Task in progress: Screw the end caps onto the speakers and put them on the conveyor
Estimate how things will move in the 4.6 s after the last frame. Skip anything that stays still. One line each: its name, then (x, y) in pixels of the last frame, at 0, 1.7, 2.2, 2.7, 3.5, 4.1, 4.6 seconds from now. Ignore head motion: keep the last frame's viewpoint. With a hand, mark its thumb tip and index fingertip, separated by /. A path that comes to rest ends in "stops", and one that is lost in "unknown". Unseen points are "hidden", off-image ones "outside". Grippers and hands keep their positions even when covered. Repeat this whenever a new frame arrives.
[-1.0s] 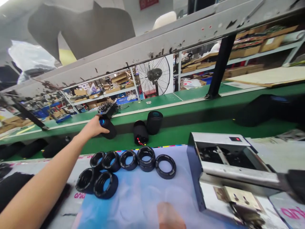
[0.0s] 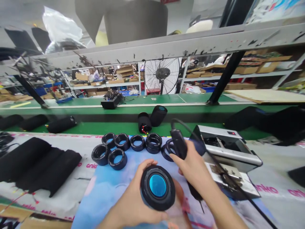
black cylindrical speaker: (157, 189) (167, 190) (167, 191) (166, 190) (196, 191) (212, 201) (213, 200)
black corded electric screwdriver: (186, 162) hidden hidden (191, 185) outside outside hidden
black ring end cap: (169, 149) (170, 186) (171, 188) (170, 186) (189, 190) (206, 199) (209, 199)
left hand: (173, 225)/(154, 161) (187, 225)/(155, 162) (189, 228)/(156, 162) outside/(161, 162) (220, 226)/(192, 169) outside/(202, 173) outside/(207, 174)

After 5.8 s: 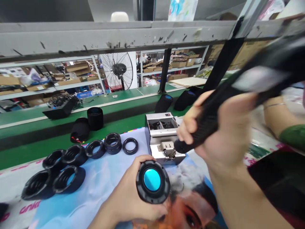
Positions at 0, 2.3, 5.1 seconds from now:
black cylindrical speaker: (152, 183) (151, 172) (104, 120)
black ring end cap: (152, 181) (151, 170) (106, 110)
left hand: (168, 217)/(152, 160) (169, 211)/(153, 158) (104, 110)/(100, 107)

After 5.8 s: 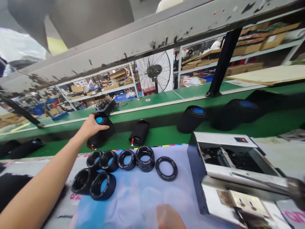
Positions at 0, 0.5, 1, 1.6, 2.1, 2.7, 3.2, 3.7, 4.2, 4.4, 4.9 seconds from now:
black cylindrical speaker: (103, 127) outside outside outside outside outside outside outside outside outside outside
black corded electric screwdriver: hidden (186, 184) (177, 178) (169, 173) (155, 167) (146, 160) (158, 175) outside outside outside outside
black ring end cap: hidden (145, 155) (145, 155) (145, 155) (145, 155) (142, 158) (143, 154) (142, 221) (141, 228) outside outside
left hand: (107, 123)/(102, 115) outside/(129, 187) outside/(133, 207) outside/(128, 202) outside/(132, 201) outside/(140, 209) outside outside/(114, 207) outside/(127, 205) outside/(133, 214) outside/(126, 205)

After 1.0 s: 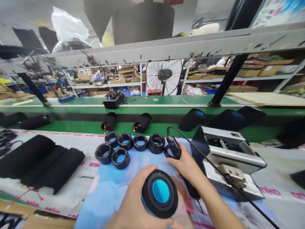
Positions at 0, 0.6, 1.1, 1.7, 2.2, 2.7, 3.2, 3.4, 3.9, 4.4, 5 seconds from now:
black cylindrical speaker: (159, 194) (157, 192) (157, 192) (158, 196) (150, 198) (148, 190) (152, 197) (156, 193) (162, 195) (161, 191) (162, 195)
black corded electric screwdriver: (187, 154) (178, 153) (168, 147) (161, 141) (176, 149) (175, 173) (185, 187) (186, 182) (212, 194) (196, 201) (184, 179)
black ring end cap: (157, 141) (157, 141) (157, 141) (154, 142) (158, 137) (161, 176) (162, 180) (166, 181) (164, 191) (165, 187) (165, 192)
left hand: (170, 224)/(154, 168) (161, 217)/(149, 166) (159, 208)/(149, 168) (168, 220)/(155, 174) outside/(157, 189) (169, 223)/(141, 166) outside/(148, 168) outside/(156, 171) (174, 222)/(146, 169) (178, 226)/(154, 170) outside/(156, 172)

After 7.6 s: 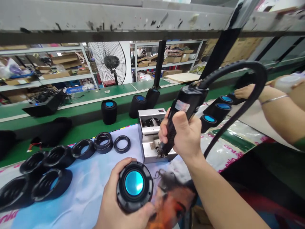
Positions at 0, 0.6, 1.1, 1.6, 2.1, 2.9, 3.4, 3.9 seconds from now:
black corded electric screwdriver: (180, 120) hidden hidden hidden (179, 121) hidden (228, 121) (204, 116)
left hand: (146, 194)/(131, 162) (149, 201)/(134, 163) (149, 206)/(135, 165) (149, 205)/(133, 165) (151, 207)/(130, 164) (153, 226)/(132, 163) unknown

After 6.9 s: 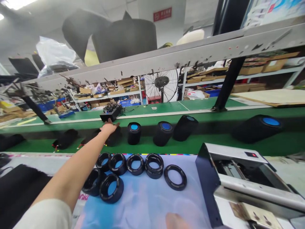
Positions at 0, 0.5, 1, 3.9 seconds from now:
black cylindrical speaker: (113, 135) (109, 136) (101, 140) (101, 140)
black cylindrical speaker: (134, 133) (124, 127) outside outside
black corded electric screwdriver: hidden hidden (210, 216) outside
black ring end cap: (117, 129) (113, 131) (105, 134) (105, 134)
black ring end cap: (175, 177) (175, 177) (175, 177) outside
left hand: (121, 121)/(119, 118) (128, 122)/(122, 115) outside/(127, 206) outside/(136, 219)

